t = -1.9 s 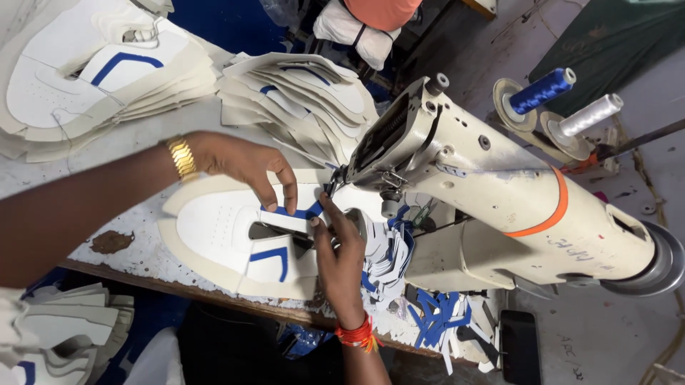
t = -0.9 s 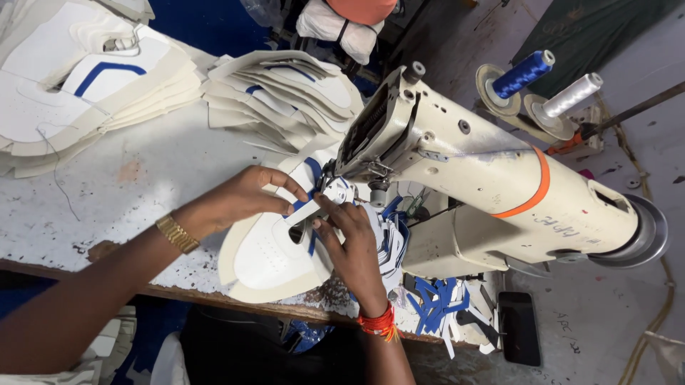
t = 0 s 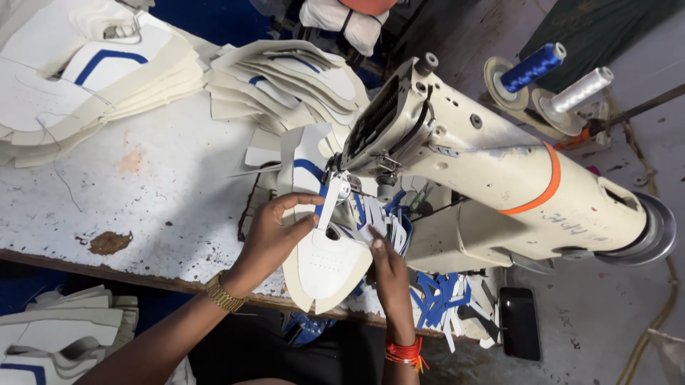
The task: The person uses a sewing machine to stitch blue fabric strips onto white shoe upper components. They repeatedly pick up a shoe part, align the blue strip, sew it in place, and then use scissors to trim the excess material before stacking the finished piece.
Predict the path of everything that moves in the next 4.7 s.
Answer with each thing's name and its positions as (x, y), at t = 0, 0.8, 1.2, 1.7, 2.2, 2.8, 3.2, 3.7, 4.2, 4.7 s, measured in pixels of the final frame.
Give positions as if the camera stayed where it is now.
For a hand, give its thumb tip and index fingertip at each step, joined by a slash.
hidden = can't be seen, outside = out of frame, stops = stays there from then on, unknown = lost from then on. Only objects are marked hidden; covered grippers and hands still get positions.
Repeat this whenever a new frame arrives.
white shoe upper with two blue stripes: (330, 219) (340, 218) (337, 218) (338, 212) (341, 198) (339, 191) (341, 212) (339, 215) (333, 201) (315, 189)
black-handled scissors: hidden hidden hidden hidden hidden hidden hidden (332, 276) (318, 291) (287, 244)
left hand: (317, 220)/(324, 204) (322, 220)/(326, 199) (320, 221)/(326, 200) (322, 215)/(326, 197) (327, 190)/(320, 180) (302, 173)/(292, 148) (314, 176)/(289, 160) (328, 165)/(298, 143) (289, 162)/(276, 141) (269, 191)/(266, 187)
right hand: (377, 241)/(374, 229) (372, 241)/(377, 224) (359, 243)/(366, 224) (361, 239)/(368, 221) (365, 215)/(373, 199) (388, 233)/(396, 214) (352, 275)/(350, 259) (351, 278)/(352, 264) (331, 311)/(327, 293) (297, 281)/(295, 236)

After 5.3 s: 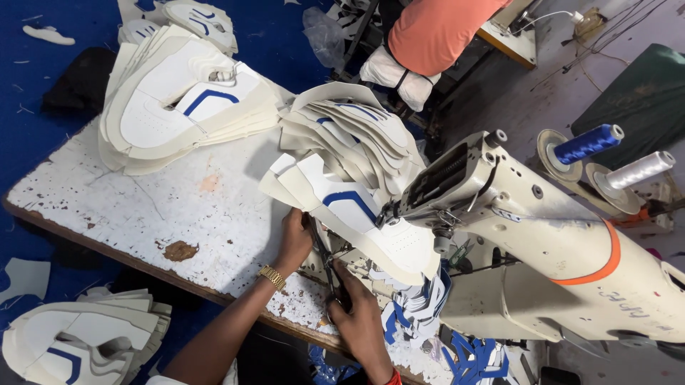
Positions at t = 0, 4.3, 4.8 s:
white shoe upper with two blue stripes: (361, 221) (361, 221) (375, 233)
black-handled scissors: (330, 269) (408, 314) (423, 313)
right hand: (335, 304)/(338, 259) (377, 355)/(377, 321) (391, 315)/(396, 285)

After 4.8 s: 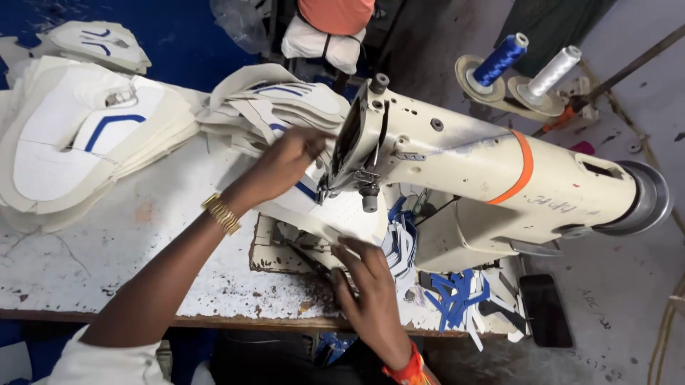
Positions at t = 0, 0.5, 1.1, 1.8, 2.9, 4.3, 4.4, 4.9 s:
white shoe upper with two blue stripes: (321, 203) (304, 224) (312, 217) (328, 215) (330, 196) (316, 197) (317, 195) (333, 189)
left hand: (325, 145)/(330, 138) (312, 203)/(314, 194) (307, 201)/(309, 186) (317, 212)/(315, 187) (317, 202)/(312, 176) (311, 187)/(307, 166) (312, 183)/(313, 167) (322, 163)/(333, 157)
right hand: (339, 276)/(335, 247) (336, 244)/(331, 209) (352, 227)/(336, 191) (365, 234)/(333, 200) (338, 221)/(335, 178) (346, 215)/(334, 184) (345, 217)/(334, 184) (339, 221)/(333, 183)

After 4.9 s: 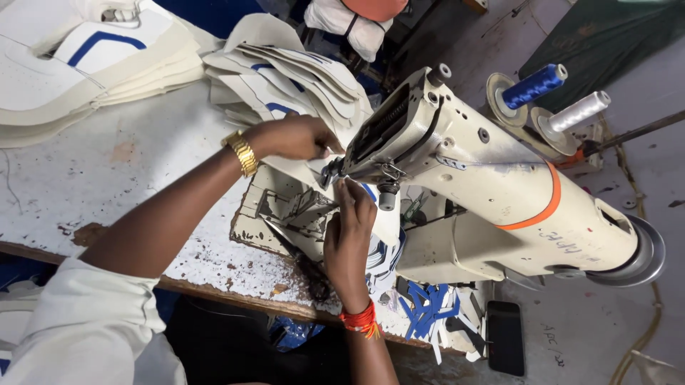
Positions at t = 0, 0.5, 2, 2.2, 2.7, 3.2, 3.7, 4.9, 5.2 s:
white shoe upper with two blue stripes: (337, 187) (326, 170) stops
white shoe upper with one blue stripe: (62, 49) (62, 49) (205, 257) (194, 256) (207, 255) (211, 248) (211, 251) (212, 253) (215, 256)
blue angled fabric strip: hidden hidden hidden hidden hidden hidden (357, 271) (339, 282) (328, 281)
left hand: (327, 157)/(340, 153) (186, 110)/(162, 70) (172, 283)/(181, 277) (167, 284)/(178, 276) (186, 275)/(181, 265) (190, 270)/(193, 261) (188, 269)/(186, 259) (187, 271)/(185, 256) (189, 276)/(186, 262)
right hand: (336, 222)/(340, 181) (325, 270)/(334, 243) (238, 277)/(233, 267) (271, 289)/(262, 279) (374, 261)/(377, 247) (357, 243)/(357, 225) (368, 260)/(374, 253) (346, 287)/(353, 279) (335, 288)/(337, 274)

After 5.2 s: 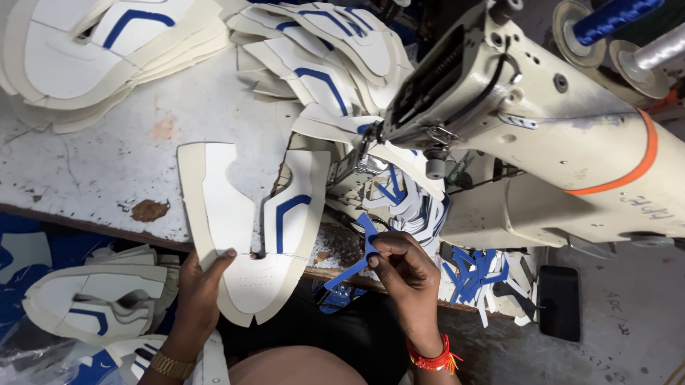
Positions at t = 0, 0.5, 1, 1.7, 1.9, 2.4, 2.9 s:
white shoe upper with one blue stripe: (254, 233) (264, 232) (262, 243) (260, 241) (260, 243) (268, 244) (273, 238)
blue angled fabric strip: (366, 255) (354, 249) (259, 229) (244, 228) (244, 228) (257, 223) (267, 221)
left hand: (231, 253)/(228, 239) (233, 255)/(233, 245) (240, 261)/(233, 244) (245, 262)/(236, 242) (248, 264)/(236, 242) (254, 267)/(244, 243) (261, 268)/(249, 243)
right hand: (374, 261)/(376, 247) (359, 257)/(358, 244) (268, 231)/(262, 220) (247, 228)/(239, 219) (248, 228)/(239, 220) (269, 214)/(268, 194) (268, 227)/(267, 188)

